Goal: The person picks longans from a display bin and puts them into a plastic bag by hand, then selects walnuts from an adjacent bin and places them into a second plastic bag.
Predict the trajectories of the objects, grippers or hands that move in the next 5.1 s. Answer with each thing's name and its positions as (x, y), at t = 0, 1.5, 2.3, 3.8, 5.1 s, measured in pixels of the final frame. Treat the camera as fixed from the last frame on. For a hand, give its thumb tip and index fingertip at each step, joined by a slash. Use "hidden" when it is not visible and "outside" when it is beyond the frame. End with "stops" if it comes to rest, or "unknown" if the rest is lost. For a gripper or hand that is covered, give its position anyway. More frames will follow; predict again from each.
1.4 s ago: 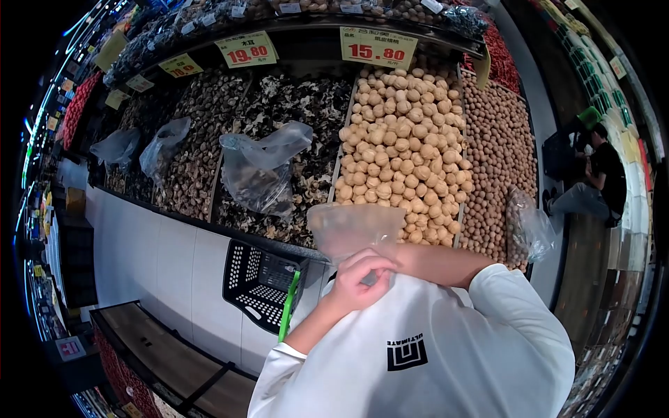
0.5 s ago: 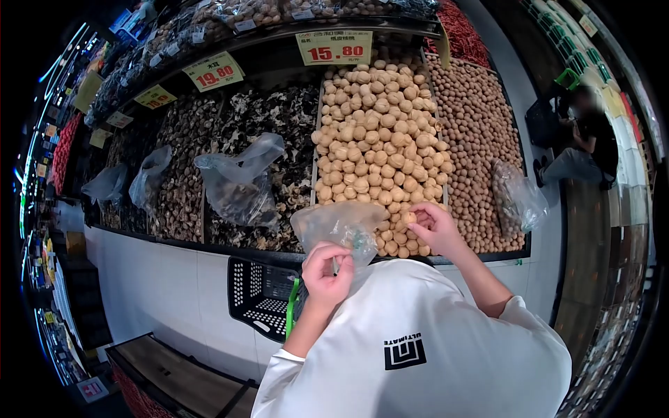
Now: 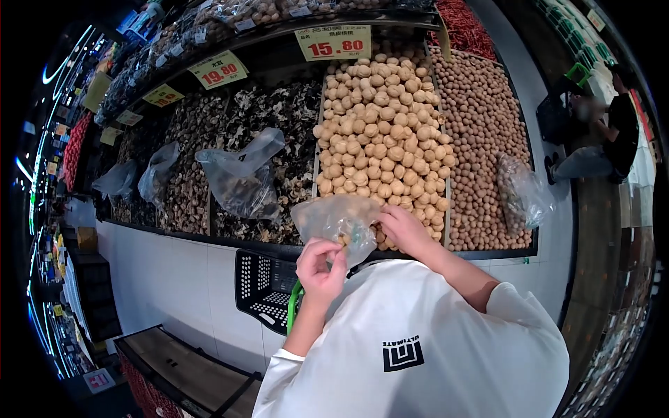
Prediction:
clear plastic bag with walnuts: (336, 224) (320, 224) (314, 221) (313, 216) (310, 224)
left hand: (342, 251)/(337, 246) (359, 265)/(362, 258) (346, 255)/(345, 249) (349, 252)/(351, 245) (353, 257)/(358, 252)
right hand: (386, 228)/(378, 218) (309, 230)/(305, 222) (395, 232)/(393, 223) (341, 246)/(335, 237) (308, 230)/(307, 229)

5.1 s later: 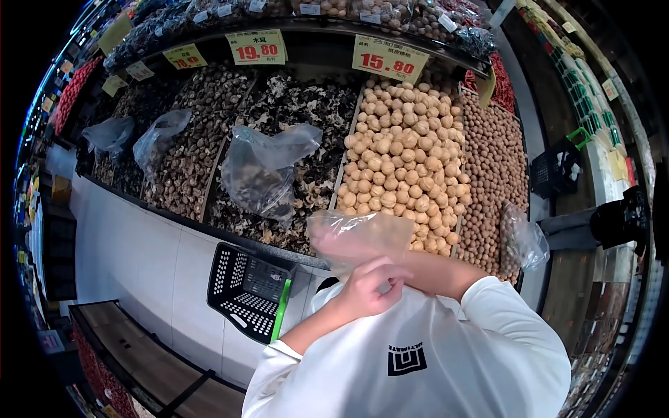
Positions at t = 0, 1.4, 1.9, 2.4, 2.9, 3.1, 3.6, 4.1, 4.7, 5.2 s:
clear plastic bag with walnuts: (358, 238) (363, 228) (360, 231) (360, 240) (360, 238) (362, 236) (364, 235) (365, 243) (381, 246) (388, 250)
left hand: (396, 279)/(407, 275) (398, 269)/(403, 263) (395, 272)/(405, 265) (406, 279)/(419, 276) (399, 279)/(409, 275) (397, 279)/(407, 273) (400, 275)/(408, 268) (403, 279)/(411, 272) (418, 283)/(432, 276) (423, 288)/(435, 281)
right hand: (326, 241)/(325, 240) (424, 193)/(430, 178) (426, 222)/(430, 213) (328, 241)/(317, 229) (322, 235)/(318, 231) (346, 252)/(339, 243) (436, 190)/(440, 176) (431, 231)/(434, 218) (342, 263)/(334, 258) (338, 259)/(331, 253)

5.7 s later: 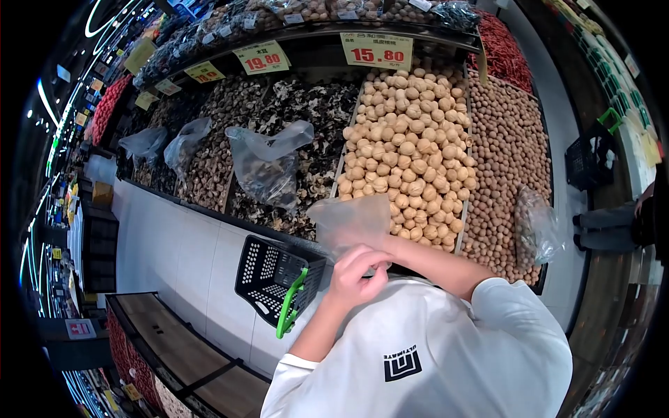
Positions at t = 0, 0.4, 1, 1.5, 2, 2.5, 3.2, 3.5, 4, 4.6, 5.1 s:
clear plastic bag with walnuts: (350, 223) (354, 220) (353, 220) (346, 227) (344, 224) (339, 218) (335, 216) (326, 214) stops
left hand: (380, 264)/(388, 257) (374, 257)/(378, 250) (374, 260)/(377, 253) (381, 268)/(388, 261) (380, 268)/(385, 262) (367, 262)/(371, 256) (355, 257)/(357, 250) (353, 256)/(357, 248) (360, 260)/(367, 258) (357, 262)/(364, 260) (348, 253)/(351, 246)
right hand: (341, 242)/(334, 235) (446, 208)/(449, 193) (435, 216)/(437, 207) (342, 266)/(335, 262) (342, 262)/(335, 256) (354, 254)/(347, 245) (460, 215)/(465, 207) (401, 233)/(400, 229) (334, 243)/(333, 241) (336, 243)/(336, 239) (409, 237)/(410, 223)

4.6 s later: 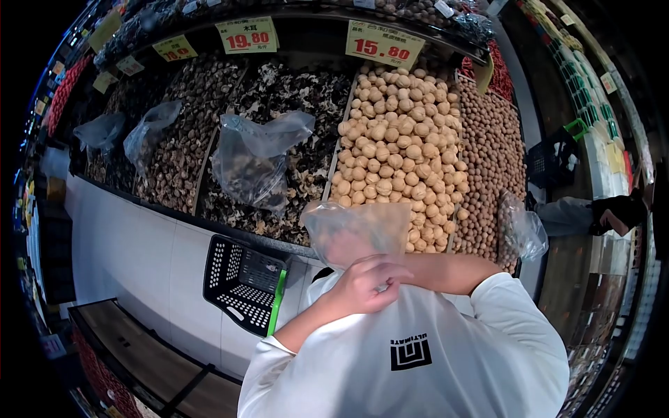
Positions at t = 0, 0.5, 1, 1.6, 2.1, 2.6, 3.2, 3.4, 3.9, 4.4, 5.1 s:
clear plastic bag with walnuts: (355, 230) (359, 227) (365, 229) (368, 236) (373, 232) (375, 230) (375, 230) (375, 228) (371, 230) stops
light brown walnut: hidden hidden hidden hidden hidden hidden (401, 242) (426, 230) hidden hidden hidden
left hand: (394, 277)/(406, 276) (384, 269)/(393, 263) (388, 270)/(398, 262) (400, 277)/(413, 271) (403, 275)/(413, 269) (404, 274)/(413, 268) (393, 269)/(399, 262) (395, 268)/(402, 261) (394, 269)/(401, 261) (397, 275)/(410, 268) (398, 274)/(407, 266)
right hand: (334, 248)/(333, 244) (424, 244)/(425, 230) (424, 240)/(424, 231) (333, 247)/(330, 245) (332, 248)/(328, 243) (328, 247)/(326, 242) (405, 255)/(400, 237) (428, 240)/(427, 224) (419, 242)/(420, 228) (347, 258)/(338, 251) (337, 258)/(329, 251)

